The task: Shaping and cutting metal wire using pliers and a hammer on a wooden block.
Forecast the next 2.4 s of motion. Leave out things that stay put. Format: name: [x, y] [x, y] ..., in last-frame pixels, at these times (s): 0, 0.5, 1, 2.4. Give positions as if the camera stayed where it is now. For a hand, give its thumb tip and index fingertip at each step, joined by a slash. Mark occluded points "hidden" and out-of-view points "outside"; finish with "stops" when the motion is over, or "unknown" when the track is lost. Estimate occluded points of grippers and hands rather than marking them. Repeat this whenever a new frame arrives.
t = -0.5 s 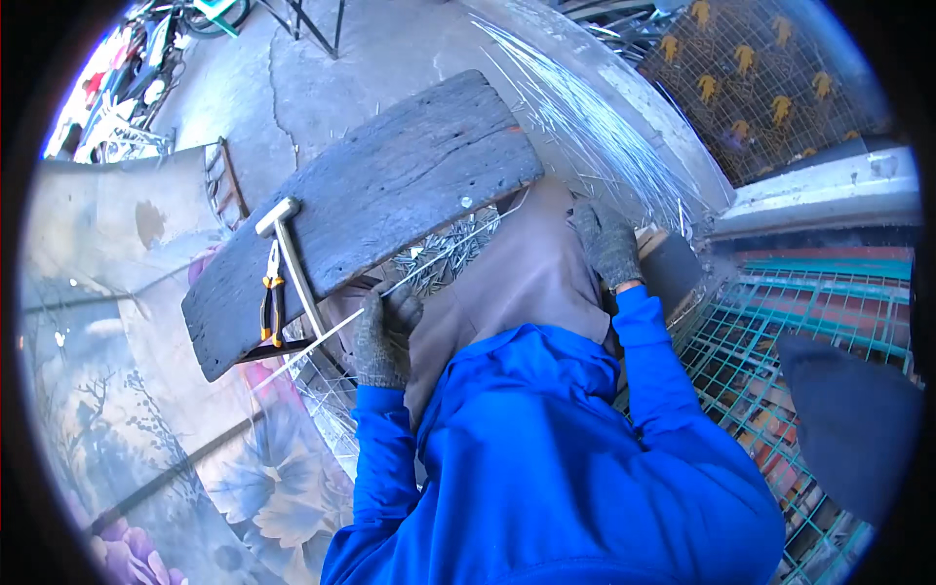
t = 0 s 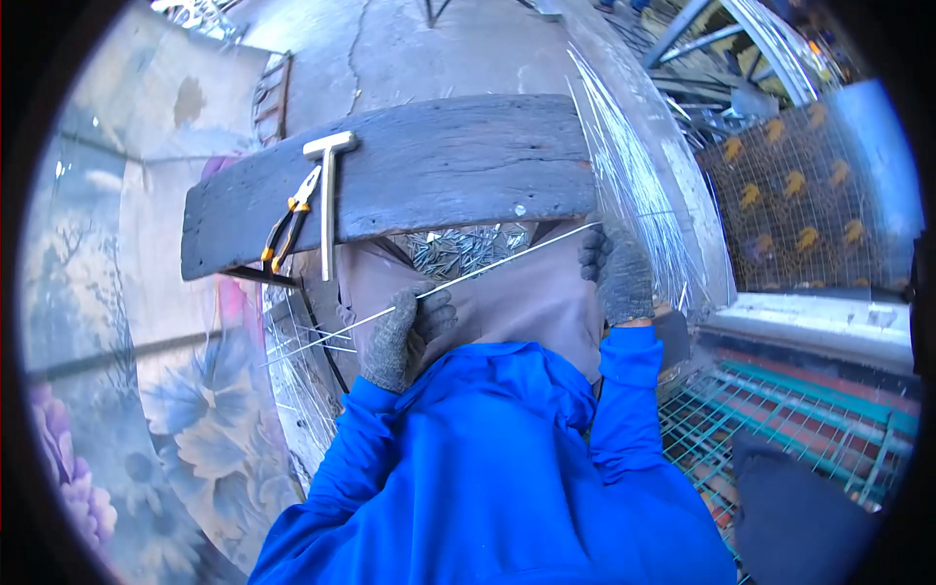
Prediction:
thin metal wire: [446, 285] [464, 196] [442, 166] [451, 144]
silver metal hammer: [328, 190] [328, 190] [328, 190] [401, 170]
left hand: [401, 298]/[427, 290] [374, 317]/[362, 300] [395, 264]/[397, 258] [408, 243]/[406, 232]
right hand: [609, 219]/[591, 228] [485, 155]/[477, 169] [457, 125]/[473, 123] [408, 250]/[421, 228]

